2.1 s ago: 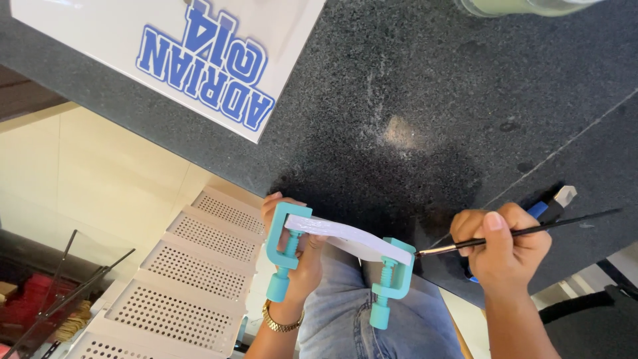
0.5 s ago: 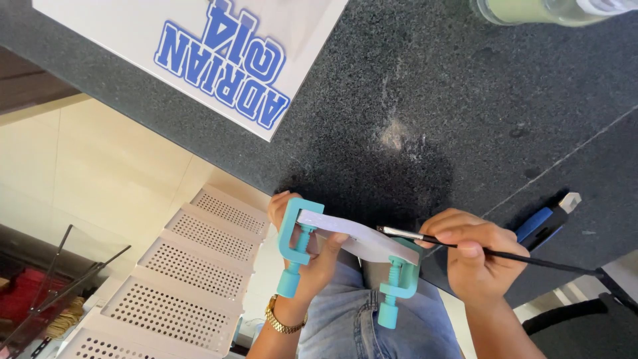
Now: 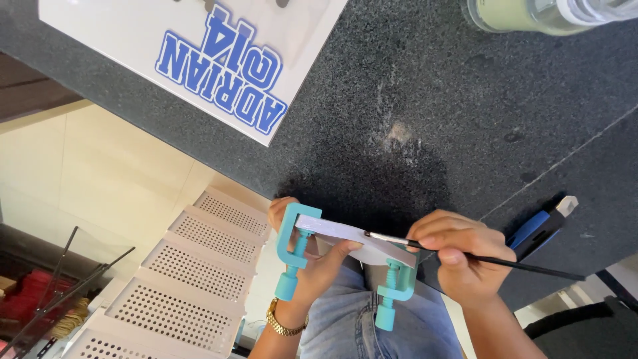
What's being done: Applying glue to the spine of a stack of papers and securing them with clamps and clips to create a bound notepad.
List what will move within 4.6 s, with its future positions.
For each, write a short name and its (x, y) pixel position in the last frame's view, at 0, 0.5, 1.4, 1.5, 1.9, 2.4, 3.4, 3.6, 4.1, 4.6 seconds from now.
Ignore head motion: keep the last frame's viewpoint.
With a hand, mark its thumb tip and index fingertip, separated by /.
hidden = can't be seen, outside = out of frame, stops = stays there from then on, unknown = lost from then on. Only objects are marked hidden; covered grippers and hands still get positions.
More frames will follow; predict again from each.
black-handled paintbrush: (475, 256) (464, 241) (471, 229) (454, 233) (477, 247) (487, 266) (517, 265) (495, 272) (508, 267) (483, 256)
left hand: (357, 244)/(306, 211) (358, 240)/(307, 210) (340, 232)/(307, 213) (340, 232)/(307, 215) (342, 231)/(310, 216) (341, 245)/(305, 217) (343, 236)/(306, 209) stops
right hand: (445, 252)/(423, 244) (431, 236)/(412, 233) (434, 214)/(417, 227) (416, 226)/(399, 225) (438, 235)/(421, 240) (452, 248)/(430, 250) (478, 242)/(468, 260) (453, 253)/(442, 263) (464, 245)/(451, 256) (434, 233)/(426, 253)

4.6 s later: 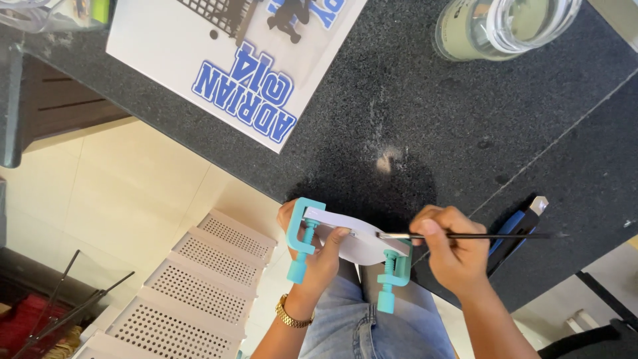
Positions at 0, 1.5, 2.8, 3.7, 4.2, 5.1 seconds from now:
black-handled paintbrush: (466, 235) (434, 213) (403, 203) (392, 200) (403, 195) (415, 200)
right hand: (424, 217)/(418, 237) (395, 197)/(390, 218) (360, 189)/(360, 213) (352, 193)/(359, 207) (363, 188)/(368, 205) (381, 189)/(383, 206)

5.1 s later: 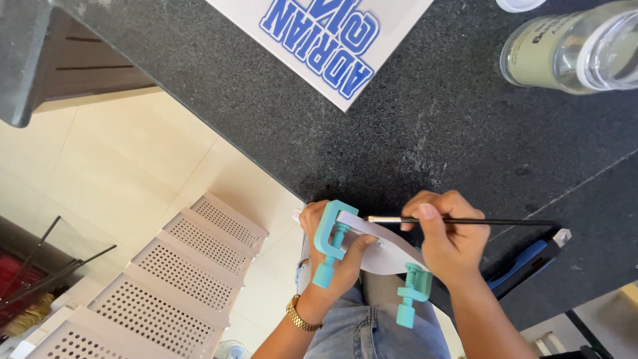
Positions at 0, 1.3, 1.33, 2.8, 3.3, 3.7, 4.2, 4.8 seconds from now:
black-handled paintbrush: (461, 220) (515, 254) (517, 253) (522, 267) (545, 273) (530, 263) (496, 242) (468, 241)
left hand: (373, 236)/(341, 210) (377, 236)/(345, 209) (377, 236)/(345, 208) (379, 230)/(350, 209) (378, 227)/(350, 206) (379, 229)/(350, 206) (383, 227)/(351, 210) (376, 234)/(345, 208)
right hand: (425, 204)/(423, 221) (480, 234)/(473, 255) (483, 233)/(477, 255) (487, 245)/(482, 264) (508, 251)/(502, 271) (494, 246)/(482, 253) (457, 227)/(442, 236) (431, 229)/(418, 233)

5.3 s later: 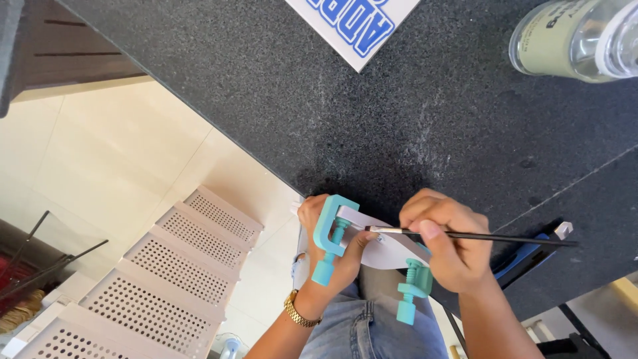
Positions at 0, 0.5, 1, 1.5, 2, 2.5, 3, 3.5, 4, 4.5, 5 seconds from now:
black-handled paintbrush: (471, 235) (446, 229) (460, 225) (442, 224) (477, 234) (477, 240) (479, 232) (513, 236) (518, 252) (522, 265) (517, 255)
right hand: (427, 219)/(412, 233) (406, 212)/(390, 221) (419, 209)/(403, 221) (407, 206)/(391, 216) (435, 218)/(424, 227) (434, 226)/(420, 226) (437, 214)/(423, 227) (471, 220)/(455, 236) (475, 236)/(459, 248) (483, 252)/(464, 254) (474, 240)/(457, 250)

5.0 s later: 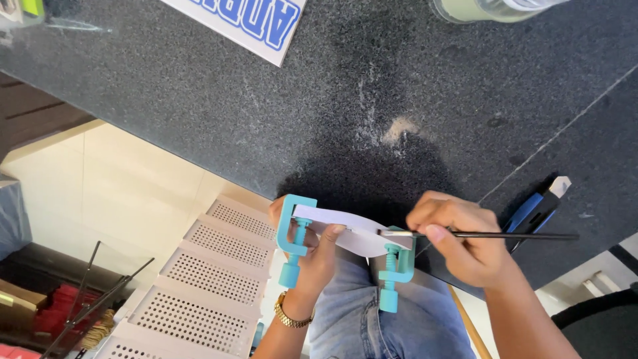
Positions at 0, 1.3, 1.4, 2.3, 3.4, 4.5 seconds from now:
black-handled paintbrush: (477, 234) (510, 244) (510, 242) (521, 245) outside outside
right hand: (428, 225)/(418, 236) (468, 237)/(455, 241) (469, 237)/(460, 244) (480, 235)/(465, 238) outside outside

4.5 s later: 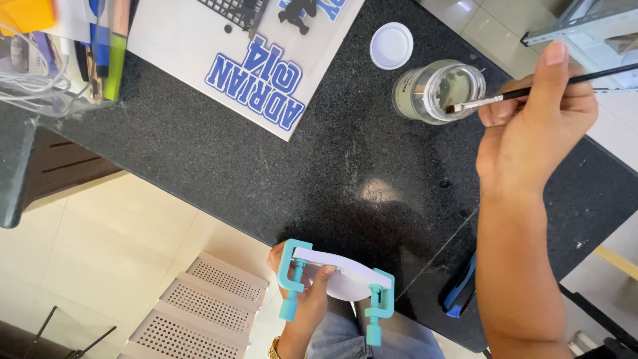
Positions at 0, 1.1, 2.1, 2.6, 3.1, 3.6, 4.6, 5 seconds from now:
black-handled paintbrush: (543, 88) (418, 240) (410, 251) (392, 258) (396, 253) (406, 246) (414, 252) (411, 254)
right hand: (556, 50)/(524, 89) (395, 239)/(388, 247) (381, 247)/(380, 256) (364, 256)/(358, 258) (367, 249)/(364, 254) (375, 241)/(380, 254) (382, 248)/(381, 255) (379, 250)/(375, 252)

